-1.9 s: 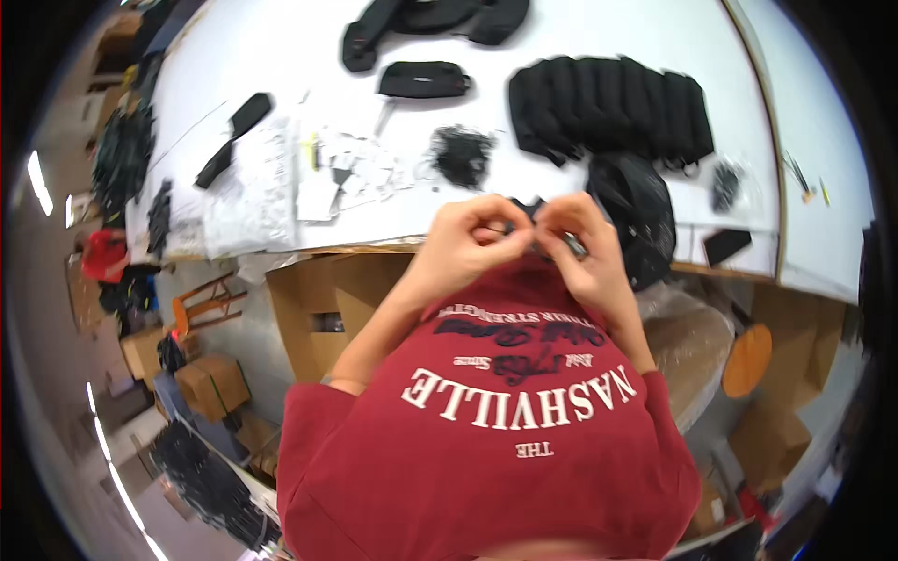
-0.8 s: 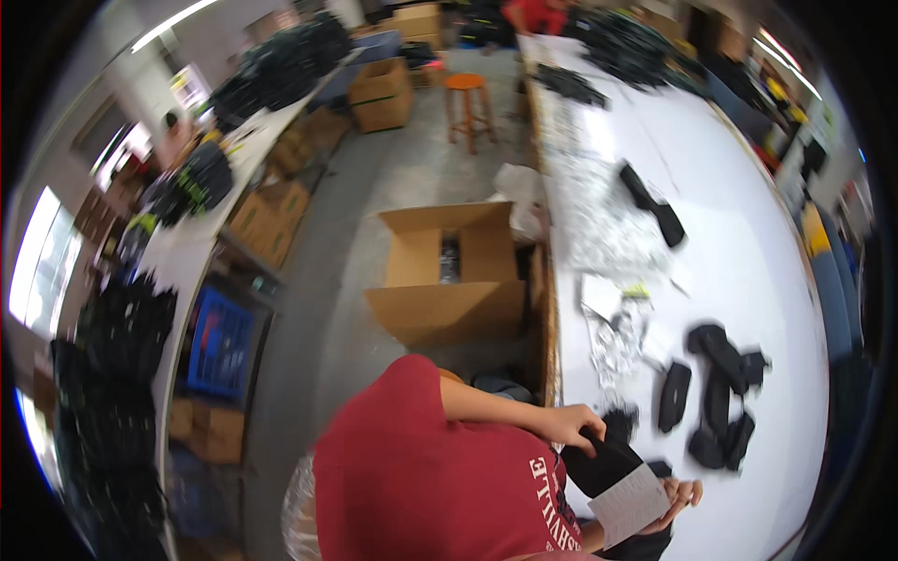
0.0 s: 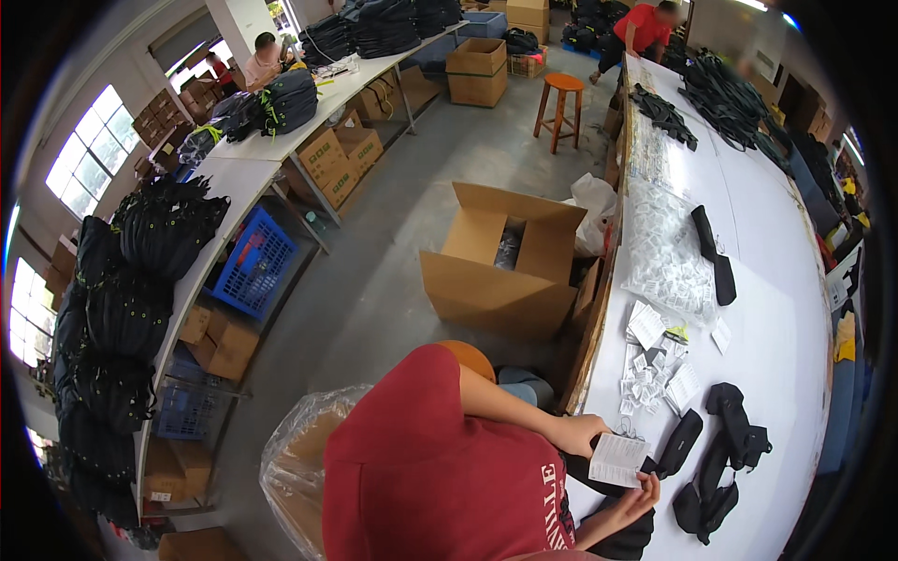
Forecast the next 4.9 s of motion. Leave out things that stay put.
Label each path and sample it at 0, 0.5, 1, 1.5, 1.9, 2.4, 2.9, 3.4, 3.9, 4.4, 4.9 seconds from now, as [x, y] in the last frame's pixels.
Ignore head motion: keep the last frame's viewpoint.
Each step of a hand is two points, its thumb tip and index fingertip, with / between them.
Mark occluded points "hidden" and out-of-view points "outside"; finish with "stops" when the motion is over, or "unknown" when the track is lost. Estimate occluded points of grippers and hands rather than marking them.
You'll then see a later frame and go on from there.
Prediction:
black zippered pouch: [586, 470] [616, 448] [611, 433] [574, 454] [571, 458] [575, 468] [588, 475] [577, 465] [591, 470] [634, 443] [645, 446]
black and white hang tag: [617, 460] [626, 488] [617, 504] [636, 543] [621, 515] [614, 524] [630, 508] hidden hidden hidden hidden
left hand: [596, 466]/[608, 452] [615, 446]/[611, 428] [603, 444]/[607, 433] [576, 453]/[581, 444] [573, 451]/[578, 435] [578, 462]/[587, 453] [588, 464]/[598, 460] [628, 427]/[632, 425] [650, 439]/[652, 438] [628, 440]/[628, 451] [652, 449]/[658, 443]
right hand: [640, 487]/[654, 475] [625, 490]/[650, 483] [605, 504]/[621, 497] [633, 545]/[639, 532] [622, 521]/[619, 507] [616, 530]/[614, 519] [632, 508]/[618, 512] [572, 485]/[572, 492] [578, 487]/[580, 494] [608, 471]/[625, 473] [602, 501]/[612, 502]

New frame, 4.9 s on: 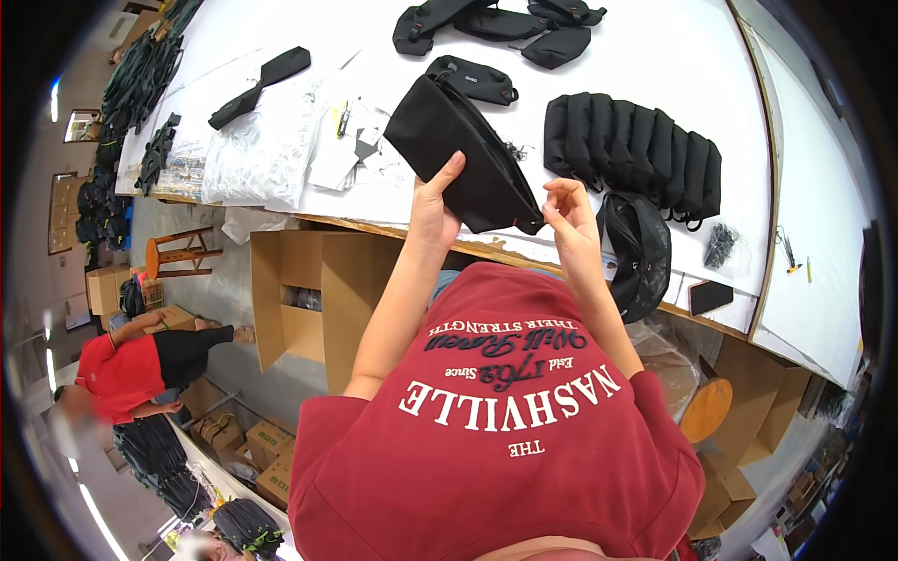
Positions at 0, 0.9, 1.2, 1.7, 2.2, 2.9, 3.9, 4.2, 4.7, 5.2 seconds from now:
black zippered pouch: [463, 154] [453, 181] [481, 187] [498, 217] [561, 193] [725, 193] stops
black and white hang tag: hidden hidden hidden hidden hidden [334, 164] [334, 164] [343, 158] [355, 148] [380, 149]
left hand: [458, 156]/[455, 140] [444, 165]/[457, 165] [448, 171]/[473, 166] [454, 229]/[439, 176] [440, 198]/[460, 184] [469, 191]/[465, 188] [426, 204]/[424, 205] [359, 175]/[330, 143] [363, 145]/[359, 138] [414, 148]/[421, 142]
right hand: [541, 208]/[542, 192] [511, 242]/[512, 238] [511, 241]/[495, 199] [552, 203]/[547, 181] [621, 213]/[622, 196] [714, 234]/[741, 220] [548, 164]/[536, 178] [526, 184]/[515, 165] [508, 175]/[502, 145] [403, 178]/[444, 101]

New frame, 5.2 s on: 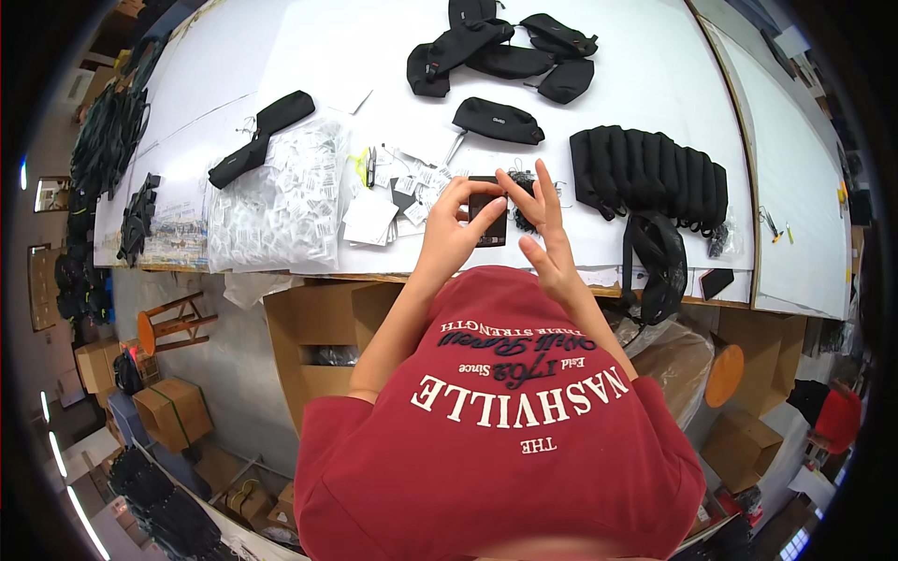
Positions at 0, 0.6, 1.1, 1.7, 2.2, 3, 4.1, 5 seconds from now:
black zippered pouch: [498, 121] [498, 121] [498, 121] [498, 121] [498, 121] [490, 121] [556, 196] [570, 247]
black and white hang tag: [487, 210] [485, 220] [481, 217] [489, 229] [527, 237] [602, 169] [562, 225] [556, 272]
thin black tag string: hidden hidden [504, 207] [508, 205] [528, 211] [597, 197] [557, 207] [564, 237]
left hand: [496, 203]/[498, 196] [497, 209]/[493, 206] [498, 219]/[492, 213] [493, 228]/[494, 209] [520, 210]/[520, 214] [523, 155]/[523, 144] [534, 211]/[542, 198] [551, 243]/[550, 238]
right hand: [519, 239]/[541, 162] [509, 224]/[512, 181] [510, 217]/[515, 216] [512, 212]/[517, 209] [533, 216]/[537, 213] [595, 187]/[594, 192] [561, 217]/[558, 209] [575, 232]/[577, 215]

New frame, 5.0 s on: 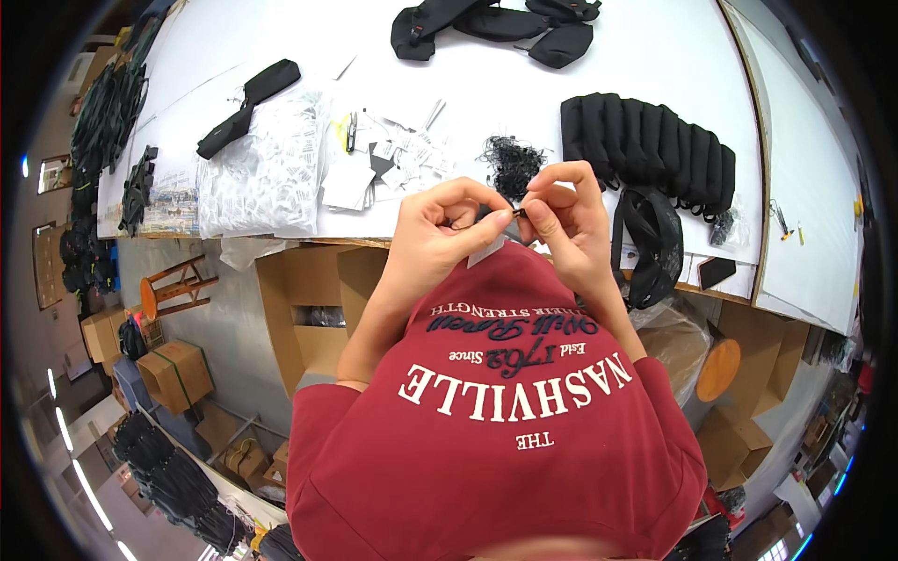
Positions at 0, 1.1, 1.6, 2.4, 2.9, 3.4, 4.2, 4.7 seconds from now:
black zippered pouch: [508, 224] [477, 230] [487, 234] [455, 268] [436, 279] [390, 269] [380, 292] [379, 288]
black and white hang tag: [485, 252] hidden hidden hidden hidden [482, 295] [446, 162] [423, 153]
thin black tag string: [518, 212] hidden hidden hidden hidden [443, 281] hidden hidden
left hand: [502, 217]/[503, 212] [564, 310]/[567, 303] [456, 250]/[468, 233] [438, 278]/[446, 262] [423, 291]/[425, 282] [385, 293]/[395, 275] [369, 316]/[370, 309] [370, 306]/[367, 295]
right hand: [529, 206]/[534, 187] [493, 251]/[510, 242] [522, 230]/[516, 222] [500, 264]/[490, 256] [476, 266]/[467, 258] [479, 303]/[468, 276] [454, 163]/[444, 175] [419, 163]/[416, 159]

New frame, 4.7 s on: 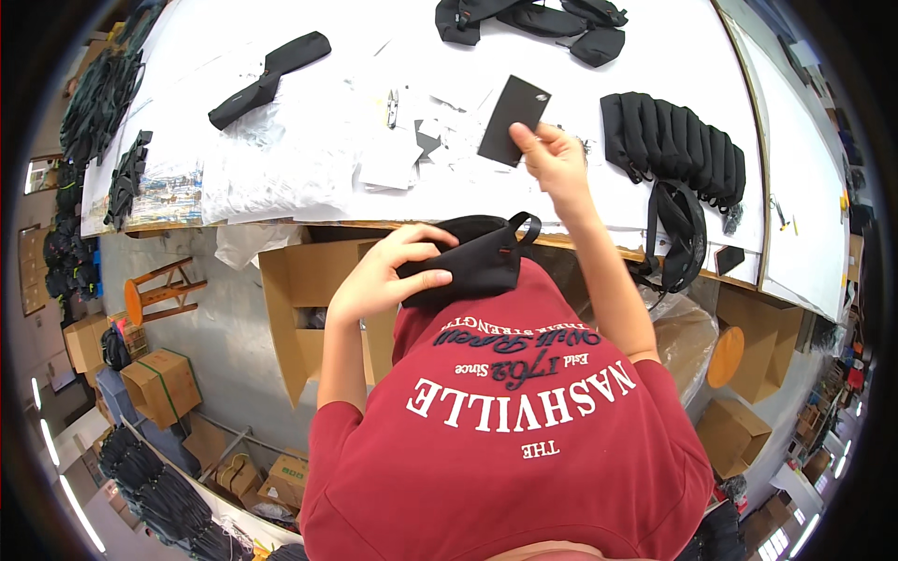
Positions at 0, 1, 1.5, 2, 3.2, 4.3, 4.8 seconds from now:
black zippered pouch: [467, 259] [528, 220] [529, 225] [505, 191] [442, 226] [414, 212] [430, 212]
left hand: [445, 284]/[438, 272] [443, 150]/[437, 148] [511, 233]/[500, 222] [479, 193]/[471, 183] [430, 169]/[436, 160] [396, 158]/[405, 151] [408, 172]/[423, 168]
right hand: [513, 128]/[501, 127] [568, 236]/[554, 231] [548, 212]/[537, 188] [558, 194]/[540, 176] [459, 163]/[463, 151] [458, 262]/[458, 258] [474, 247]/[469, 232]

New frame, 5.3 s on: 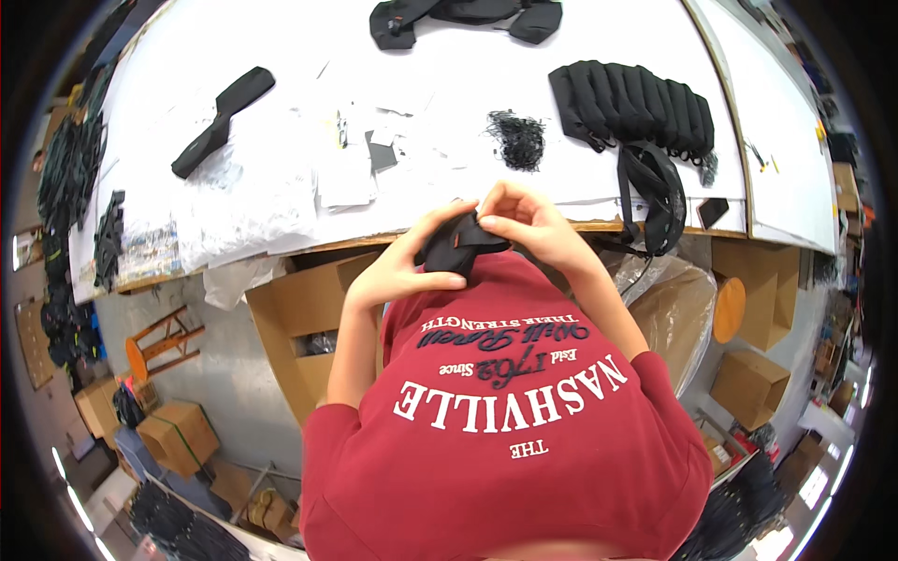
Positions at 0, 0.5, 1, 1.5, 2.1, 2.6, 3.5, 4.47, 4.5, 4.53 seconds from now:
black zippered pouch: [457, 245] [392, 263] [373, 335] [346, 287] [373, 296] [383, 288] [345, 248] [410, 168] [407, 177] [402, 179]
thread snips with yellow cord: [341, 129] [341, 129] [353, 128] [389, 109] [370, 249] [388, 251] [455, 168] hidden hidden hidden
left hand: [465, 278]/[468, 205] [384, 225]/[383, 221] [354, 313]/[368, 314] [314, 244]/[334, 226] [363, 239]/[384, 246] [374, 230]/[396, 239] [312, 209]/[324, 201] [362, 193]/[360, 174] [353, 190]/[374, 174] [354, 186]/[377, 170]
right hand: [485, 223]/[486, 220] [386, 168]/[382, 175] [352, 141]/[364, 135] [399, 123]/[394, 109] [398, 254]/[386, 231] [415, 250]/[405, 232] [451, 174]/[452, 159] [459, 204]/[454, 190] [463, 210]/[456, 197] [465, 211]/[457, 198]

